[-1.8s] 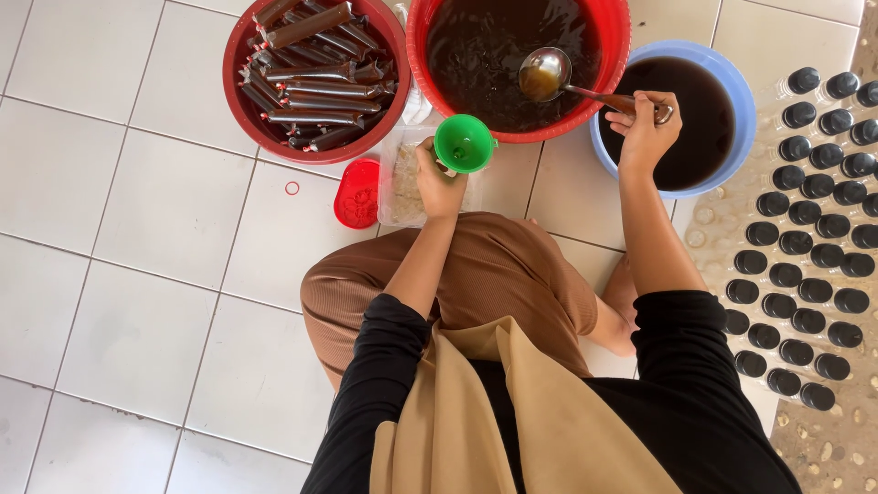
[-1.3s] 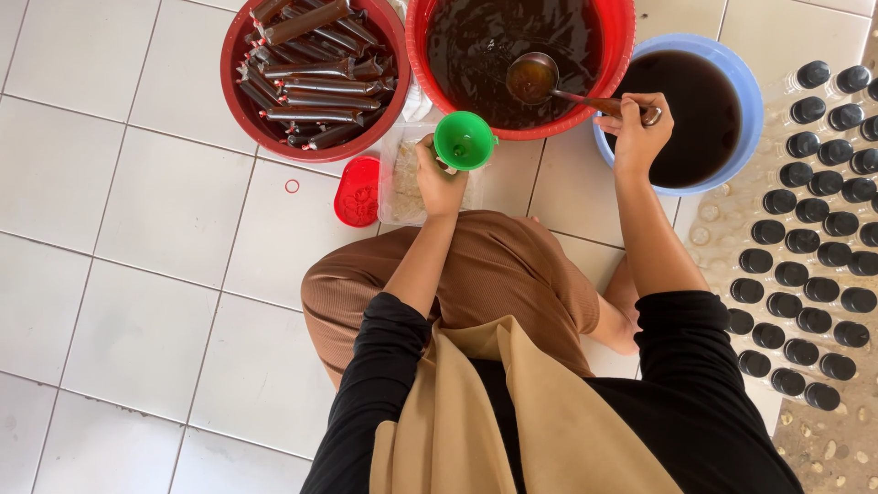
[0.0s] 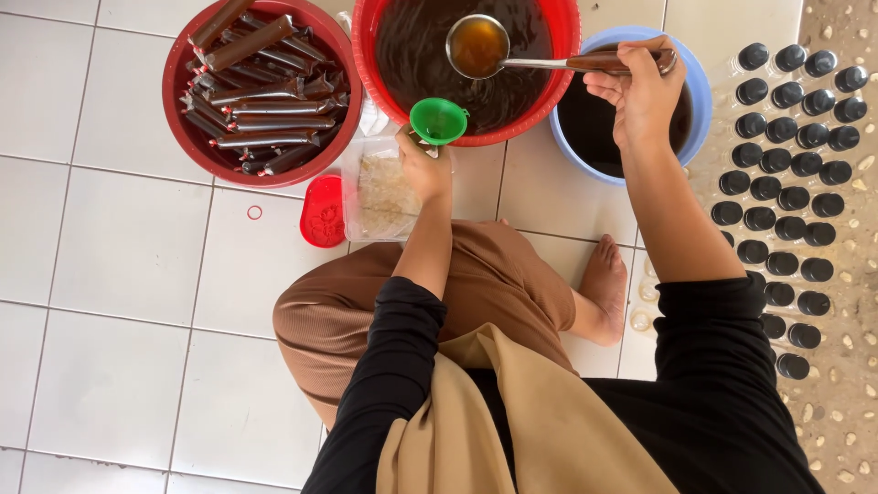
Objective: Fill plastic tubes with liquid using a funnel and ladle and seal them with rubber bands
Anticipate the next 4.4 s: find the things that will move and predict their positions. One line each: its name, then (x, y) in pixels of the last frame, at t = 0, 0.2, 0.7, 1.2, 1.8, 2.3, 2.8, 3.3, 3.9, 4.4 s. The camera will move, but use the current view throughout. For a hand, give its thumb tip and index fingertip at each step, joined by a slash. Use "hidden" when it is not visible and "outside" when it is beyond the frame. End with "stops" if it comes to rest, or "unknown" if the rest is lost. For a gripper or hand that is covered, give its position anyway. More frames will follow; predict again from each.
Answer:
metal ladle with wooden handle: (543, 63) (529, 79) (513, 121) (512, 135) (507, 139) (501, 144) (497, 152) (489, 161) (490, 147) (507, 122)
green plastic funnel: (438, 121) (436, 120) (442, 127) (441, 131) (436, 134) (431, 136) (430, 138) (425, 137) (421, 131) (422, 127)
clear plastic tube: (429, 150) (428, 150) (429, 151) (427, 154) (425, 156) (420, 159) stops
left hand: (438, 148)/(415, 128) (440, 147)/(415, 130) (444, 144)/(415, 128) (445, 143)/(412, 130) (441, 146)/(409, 134) (436, 147)/(403, 136) stops
right hand: (626, 49)/(626, 56) (615, 63)/(616, 67) (593, 128)/(595, 127) (591, 158)/(595, 158) (582, 165)/(588, 165) (574, 176)/(579, 178) (563, 202)/(565, 199) (533, 234)/(538, 214) (554, 229)/(545, 209) (548, 162)/(545, 153)

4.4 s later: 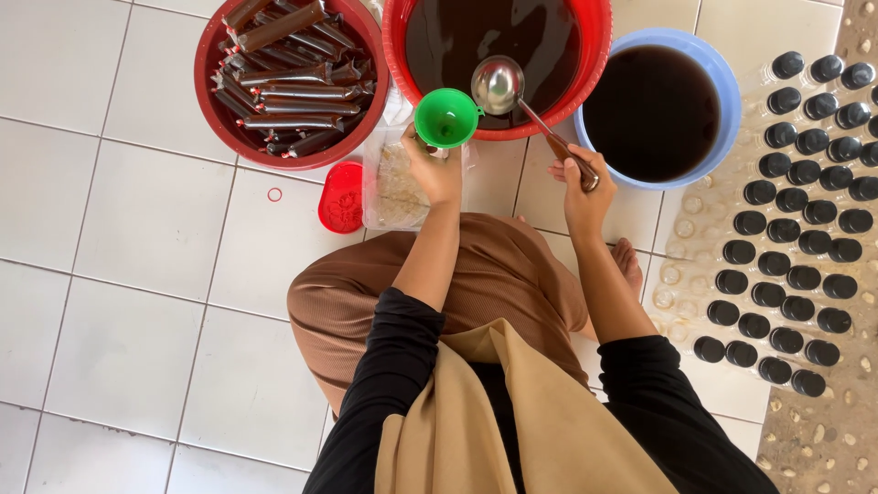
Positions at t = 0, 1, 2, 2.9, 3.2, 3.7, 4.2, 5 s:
metal ladle with wooden handle: (532, 117) (543, 113) (522, 135) (516, 137) (514, 137) (512, 131) (523, 117) (540, 107)
green plastic funnel: (446, 118) (446, 122) (446, 132) (448, 130) (446, 127) (438, 122) (447, 117) (422, 110)
left hand: (455, 136)/(420, 126) (457, 137)/(424, 127) (456, 140)/(425, 127) (457, 136)/(427, 126) (455, 135)/(424, 124) (446, 139)/(416, 126) (453, 134)/(422, 114) (434, 138)/(406, 112)
right hand: (571, 158)/(569, 149) (584, 134)/(591, 127) (585, 173)/(594, 159) (555, 189)/(568, 179) (554, 189)/(566, 179) (545, 187)/(557, 172) (583, 161)/(591, 145) (600, 146)/(609, 131)

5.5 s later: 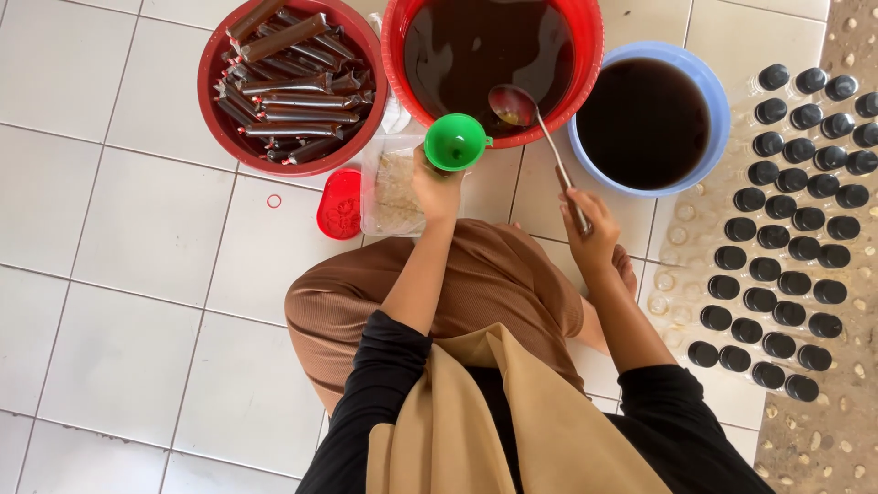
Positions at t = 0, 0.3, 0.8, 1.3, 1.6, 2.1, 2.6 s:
metal ladle with wooden handle: (550, 145) (540, 172) (539, 164) (522, 150) stops
green plastic funnel: (454, 143) (466, 149) (467, 151) (460, 152) (465, 87) (399, 172) (373, 182)
clear plastic tube: (442, 173) (451, 178) (448, 175) (444, 173) (428, 170) (372, 207) (335, 225)
left hand: (466, 158)/(437, 145) (468, 161)/(447, 146) (463, 161)/(445, 146) (461, 159)/(439, 144) (443, 165)/(421, 150) (384, 198)/(376, 190) (332, 222)/(327, 221)
right hand: (562, 205)/(568, 190) (558, 233)/(547, 224) (547, 241)/(539, 215) (481, 181)/(486, 149) (497, 99)/(495, 104) (426, 177)/(423, 170) (355, 210)/(347, 207)

